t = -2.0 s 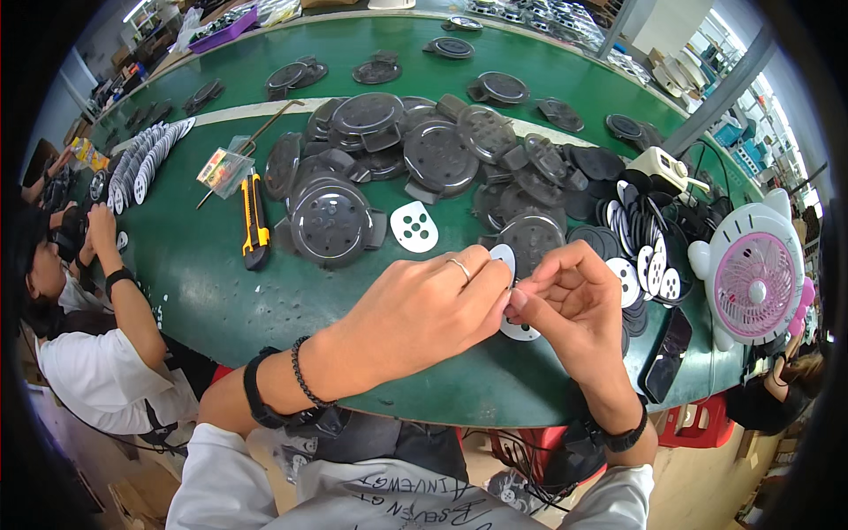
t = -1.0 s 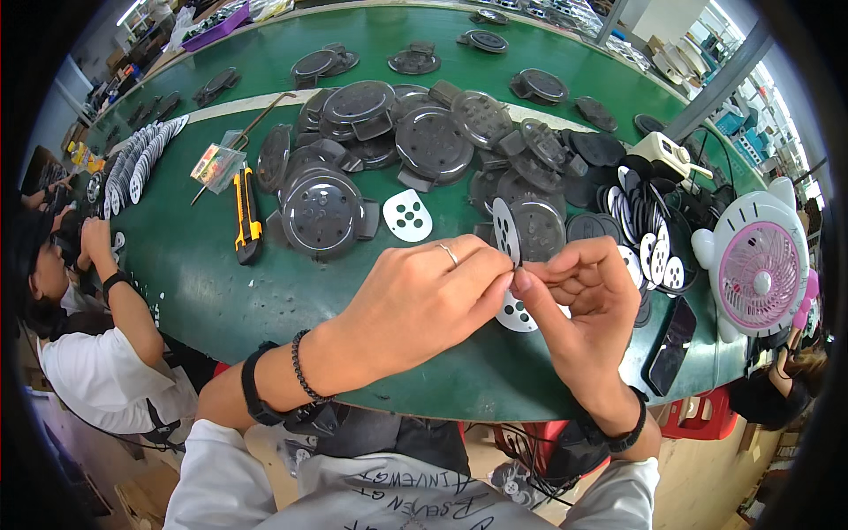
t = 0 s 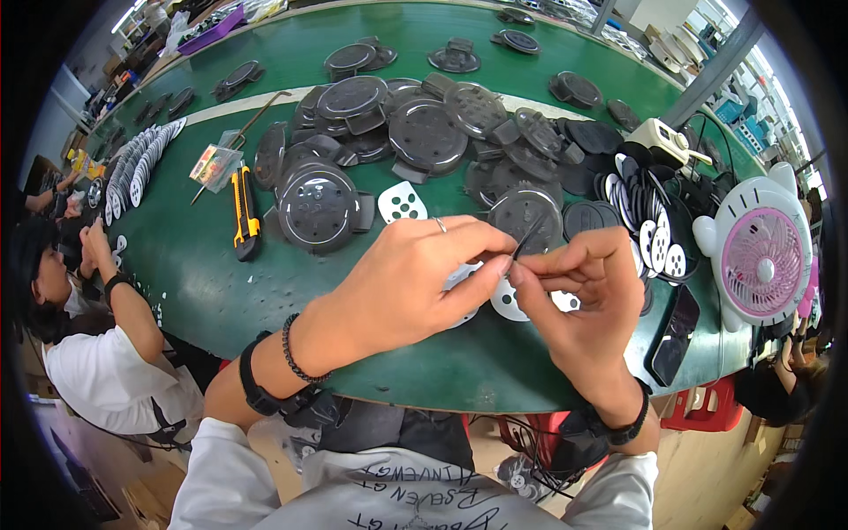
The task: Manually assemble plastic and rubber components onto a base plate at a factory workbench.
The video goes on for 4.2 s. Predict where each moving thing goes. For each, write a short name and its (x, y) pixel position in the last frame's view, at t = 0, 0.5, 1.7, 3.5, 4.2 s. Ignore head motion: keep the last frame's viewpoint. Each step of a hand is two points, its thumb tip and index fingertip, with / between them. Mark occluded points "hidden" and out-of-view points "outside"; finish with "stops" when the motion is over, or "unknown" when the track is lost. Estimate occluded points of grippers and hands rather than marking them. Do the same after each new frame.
black round rubber pad: (527, 238) (496, 247) (638, 183) (545, 243) (540, 223)
smoky plastic base plate: (526, 219) (526, 219) (544, 202) (547, 217) (538, 194)
left hand: (495, 271)/(500, 250) (473, 264)/(478, 254) (528, 186)/(533, 152) (464, 258)/(473, 245) (481, 267)/(464, 244)
right hand: (520, 272)/(557, 257) (511, 276)/(536, 261) (621, 195)/(635, 145) (549, 309)/(560, 298) (568, 268)/(604, 210)

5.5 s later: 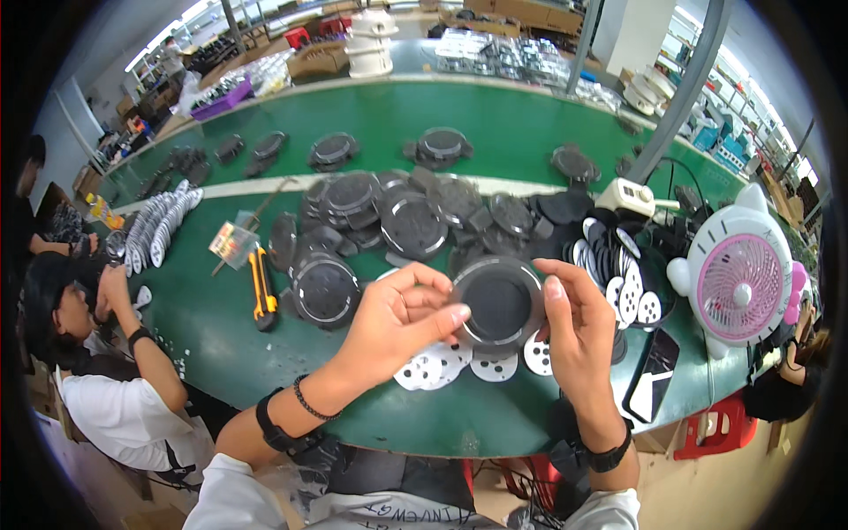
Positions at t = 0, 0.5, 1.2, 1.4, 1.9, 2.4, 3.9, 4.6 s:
black round rubber pad: (498, 303) (466, 217) (423, 120) stops
smoky plastic base plate: (498, 301) (405, 116) stops
smoky plastic base plate: (333, 150) (333, 150) (383, 148) (390, 143) (343, 229) (369, 257) stops
smoky plastic base plate: hidden hidden (230, 132) (230, 132) (230, 132) (230, 132) (230, 132) (362, 107)
left hand: (459, 307)/(451, 285) (360, 164)/(359, 165) (384, 144)/(349, 135) (400, 141)/(372, 135) (358, 246)/(358, 191) (336, 140)/(307, 142) (320, 148)/(303, 136) (373, 124)/(374, 111)
right hand: (544, 287)/(538, 273) (551, 276)/(551, 262) (525, 304)/(533, 287) (528, 303)/(534, 285) (524, 304)/(530, 287) (525, 306)/(530, 288) (518, 319)/(522, 295) (518, 319)/(524, 293)

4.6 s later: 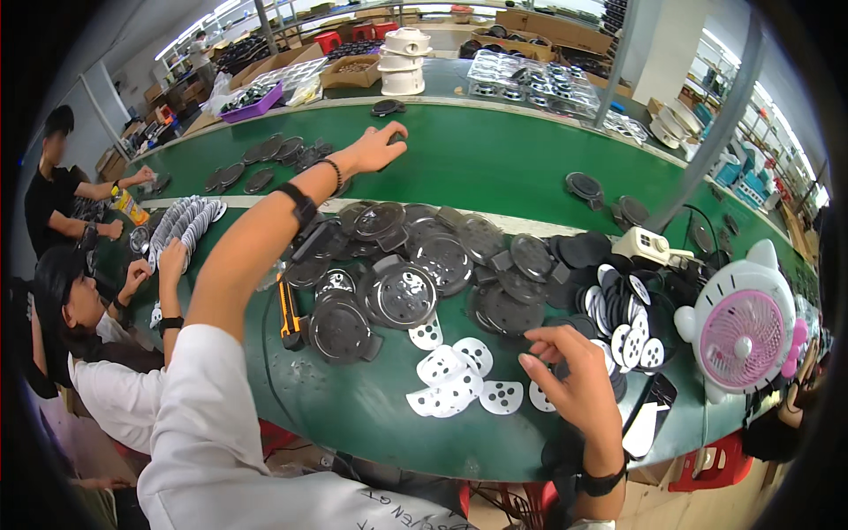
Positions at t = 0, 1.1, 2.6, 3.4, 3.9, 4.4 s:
smoky plastic base plate: (395, 140) (465, 296) stops
black round rubber pad: hidden (573, 373) (469, 348) (468, 351) stops
left hand: (404, 150)/(405, 136) (474, 346)/(486, 324) (467, 362)/(476, 309) (467, 363)/(470, 313) (467, 363)/(466, 315) (465, 374)/(461, 323)
right hand: (527, 360)/(535, 337) (575, 385)/(583, 348) (497, 374)/(493, 333) (495, 377)/(494, 335) (495, 377)/(494, 338) (497, 373)/(497, 343)

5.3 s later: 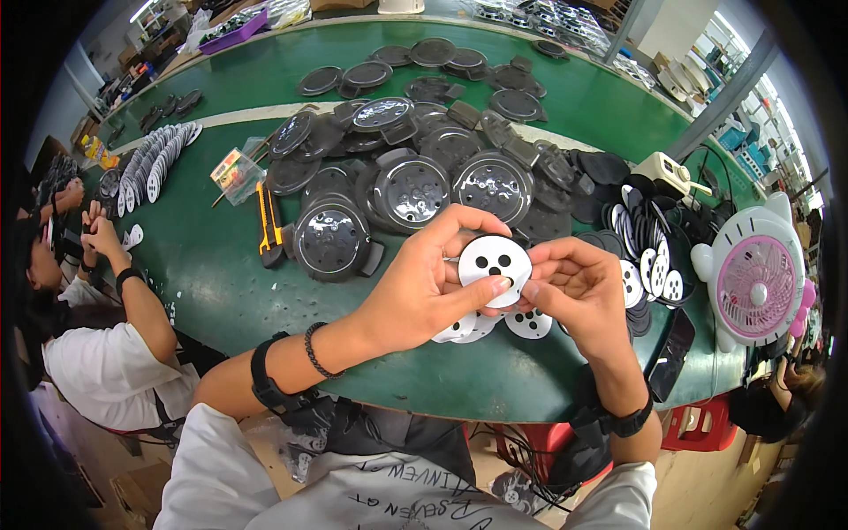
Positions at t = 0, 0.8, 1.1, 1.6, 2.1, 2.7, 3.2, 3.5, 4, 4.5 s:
black round rubber pad: (493, 268) (523, 254) (553, 244) (548, 246) (549, 274) (554, 278) (566, 285) (547, 256) stops
white perforated backing paper: (494, 270) (451, 218) (466, 282) (466, 282) (466, 282) (466, 282) hidden hidden hidden hidden
smoky plastic base plate: hidden hidden hidden (398, 142) (526, 169) (551, 229) (564, 253) (544, 239) (544, 243) (543, 249)
left hand: (503, 288)/(502, 229) (444, 208)/(455, 206) (418, 198)/(405, 147) (399, 165)/(398, 129) (486, 202)/(479, 168) (488, 253)/(484, 228) (493, 274)/(498, 249) (496, 267)/(495, 234) stops
right hand: (527, 286)/(524, 255) (557, 278)/(550, 252) (577, 255)/(583, 238) (565, 263)/(570, 231) (571, 283)/(583, 284) (570, 295)/(591, 290) (571, 299)/(593, 292) (572, 277)/(584, 247) (581, 258)/(620, 234) (588, 248)/(620, 229)

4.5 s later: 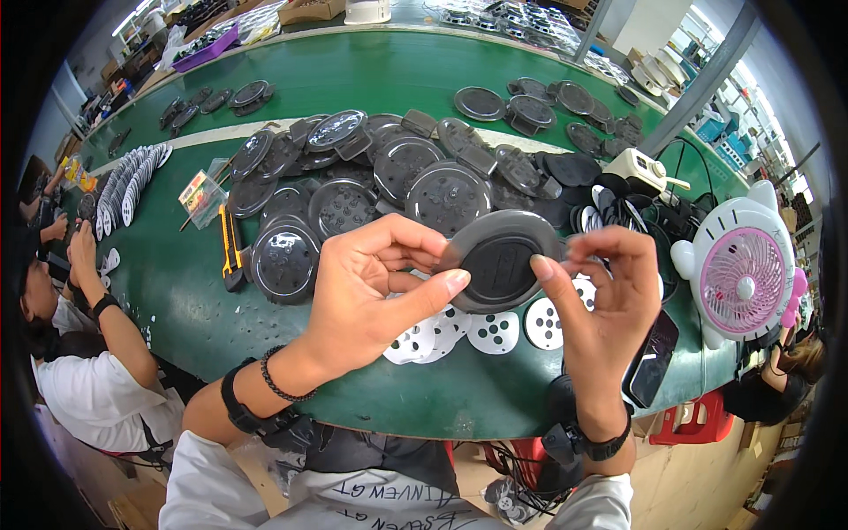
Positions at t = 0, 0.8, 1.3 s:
black round rubber pad: (502, 266) (427, 44) (427, 44)
smoky plastic base plate: (502, 261) (427, 45) (427, 45)
left hand: (452, 280)/(448, 249) (451, 221)/(437, 179) (448, 265)/(455, 234)
right hand: (549, 258)/(584, 235) (554, 322)/(550, 270) (550, 369)/(536, 335)

